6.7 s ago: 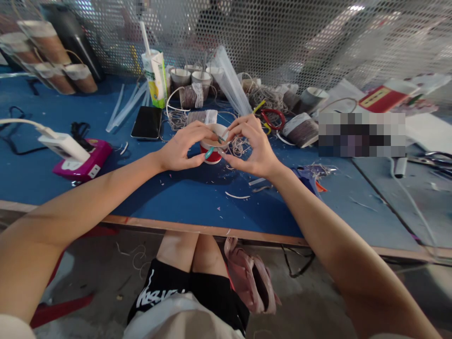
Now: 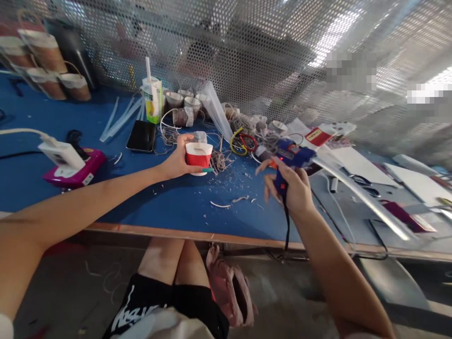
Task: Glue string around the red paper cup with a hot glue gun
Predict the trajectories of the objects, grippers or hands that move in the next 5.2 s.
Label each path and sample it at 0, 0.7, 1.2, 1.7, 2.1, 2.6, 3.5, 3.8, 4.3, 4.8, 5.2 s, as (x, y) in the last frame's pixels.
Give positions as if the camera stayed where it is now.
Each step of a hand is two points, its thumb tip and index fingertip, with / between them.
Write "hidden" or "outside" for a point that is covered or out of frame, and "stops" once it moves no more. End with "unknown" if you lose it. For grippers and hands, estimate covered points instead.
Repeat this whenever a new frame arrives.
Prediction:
blue hot glue gun: (290, 160) (257, 163) (249, 168) stops
right hand: (274, 161)/(265, 169) (242, 159)/(238, 172) (226, 169)/(232, 183) (225, 171)/(230, 181) (225, 171)/(231, 181) (226, 172)/(233, 181) (225, 171)/(233, 181) stops

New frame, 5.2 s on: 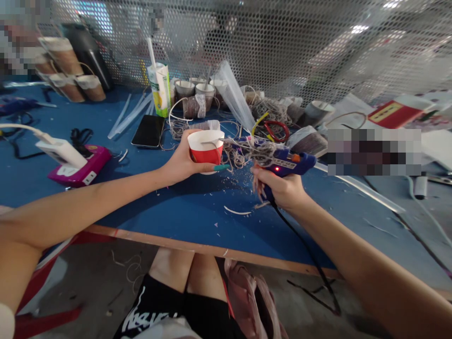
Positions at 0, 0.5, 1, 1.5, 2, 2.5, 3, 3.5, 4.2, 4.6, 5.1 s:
red paper cup: (206, 151) (206, 151) (206, 150) (206, 150) (206, 151) (207, 152) (212, 153) (211, 153) (210, 151) (211, 152) (215, 158)
blue hot glue gun: (280, 161) (281, 161) (281, 160) (280, 160) (281, 159) (280, 159) (285, 154) (273, 170) (256, 177) stops
gray-brown string: (213, 143) (212, 143) (212, 144) (212, 144) (213, 145) (214, 146) (217, 148) (217, 148) (223, 152) (224, 145) (228, 148)
left hand: (216, 169)/(203, 135) (216, 169)/(202, 134) (216, 169)/(203, 134) (216, 169)/(203, 135) (216, 170)/(203, 136) (218, 170)/(204, 136) (215, 170)/(205, 136) (216, 168)/(207, 137) (215, 164)/(207, 138) (217, 166)/(209, 139) (216, 173)/(215, 140)
right hand: (246, 168)/(259, 183) (246, 167)/(259, 183) (249, 167)/(261, 184) (250, 167)/(263, 184) (250, 166)/(265, 184) (251, 165)/(264, 178) (257, 155)/(266, 163) (257, 180)/(282, 167) (223, 164)/(230, 158) (237, 154)/(246, 176) (249, 144)/(243, 162)

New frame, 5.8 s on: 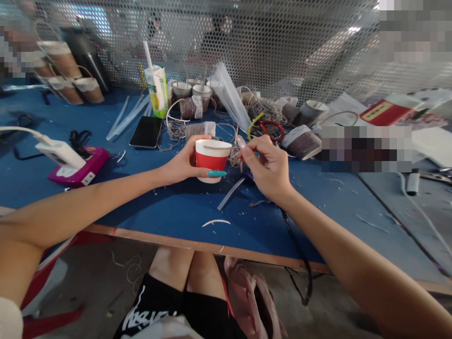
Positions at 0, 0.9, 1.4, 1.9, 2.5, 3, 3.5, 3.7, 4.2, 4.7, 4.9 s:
red paper cup: (212, 159) (213, 162) (214, 163) (213, 160) (212, 160) (213, 160) (212, 160) (211, 159) (208, 160) (203, 149) (201, 143)
blue hot glue gun: (250, 174) (250, 174) (250, 174) (250, 174) (250, 174) (250, 174) (250, 174) (250, 174) (250, 174) (250, 174) (263, 177)
gray-brown string: (223, 148) (225, 151) (225, 152) (223, 149) (223, 149) (223, 149) (223, 148) (222, 147) (218, 151) (213, 141) (210, 136)
left hand: (212, 176)/(212, 140) (213, 177)/(213, 142) (212, 178)/(214, 143) (213, 175)/(211, 142) (213, 176)/(212, 141) (214, 176)/(211, 143) (212, 173)/(209, 142) (211, 171)/(212, 145) (210, 178)/(217, 148) (207, 161)/(210, 137) (203, 155)/(210, 134)
right hand: (240, 145)/(240, 163) (236, 146)/(239, 164) (237, 144)/(240, 160) (253, 163)/(232, 165) (257, 165)/(232, 154) (259, 163)/(232, 149) unknown

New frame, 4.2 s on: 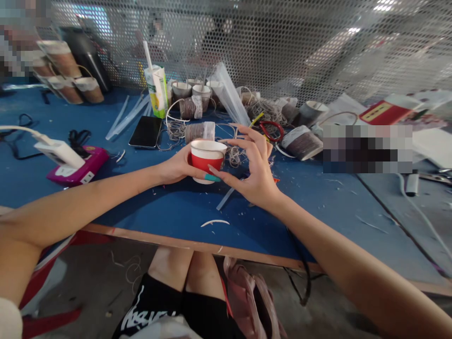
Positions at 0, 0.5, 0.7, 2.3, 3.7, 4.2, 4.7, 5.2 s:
red paper cup: (208, 160) (202, 149) (200, 143) (207, 153) stops
blue hot glue gun: (250, 175) (250, 175) (262, 177) hidden (274, 161) (276, 161) (279, 161) (280, 161)
gray-brown string: (218, 151) (212, 141) (210, 136) (217, 147) stops
left hand: (209, 178)/(217, 148) (206, 161)/(209, 137) (202, 155)/(209, 134) (219, 171)/(214, 151) (218, 172)/(214, 152) (218, 171)/(215, 151) (217, 170)/(214, 150) (215, 169)/(213, 149)
right hand: (215, 171)/(226, 141) (254, 167)/(272, 155) (257, 189)/(275, 176) unknown

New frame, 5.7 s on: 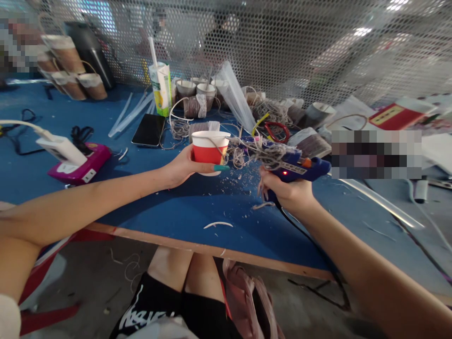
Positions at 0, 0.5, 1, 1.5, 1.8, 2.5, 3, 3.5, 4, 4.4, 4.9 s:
blue hot glue gun: (289, 164) (289, 163) (289, 162) (289, 157) (277, 174) (273, 178) stops
gray-brown string: (218, 146) (216, 145) (216, 146) (215, 147) (219, 145) (219, 146) (227, 140) (227, 142) (227, 140) (227, 141) (229, 143)
left hand: (220, 170)/(217, 151) (219, 169)/(217, 148) (218, 169)/(217, 147) (218, 167)/(217, 147) (217, 164)/(217, 145) (213, 158)/(216, 141) (220, 164)/(217, 145) (221, 169)/(217, 147) (221, 167)/(218, 147) (220, 167)/(218, 147) (220, 172)/(220, 149)
right hand: (253, 172)/(265, 181) (255, 172)/(264, 181) (257, 170)/(266, 177) (263, 164)/(275, 169) (258, 180)/(295, 180) (222, 172)/(236, 173) (255, 141)/(247, 157) (257, 133)/(248, 146) (256, 136)/(247, 148) (252, 139)/(247, 151) (250, 140)/(245, 152)

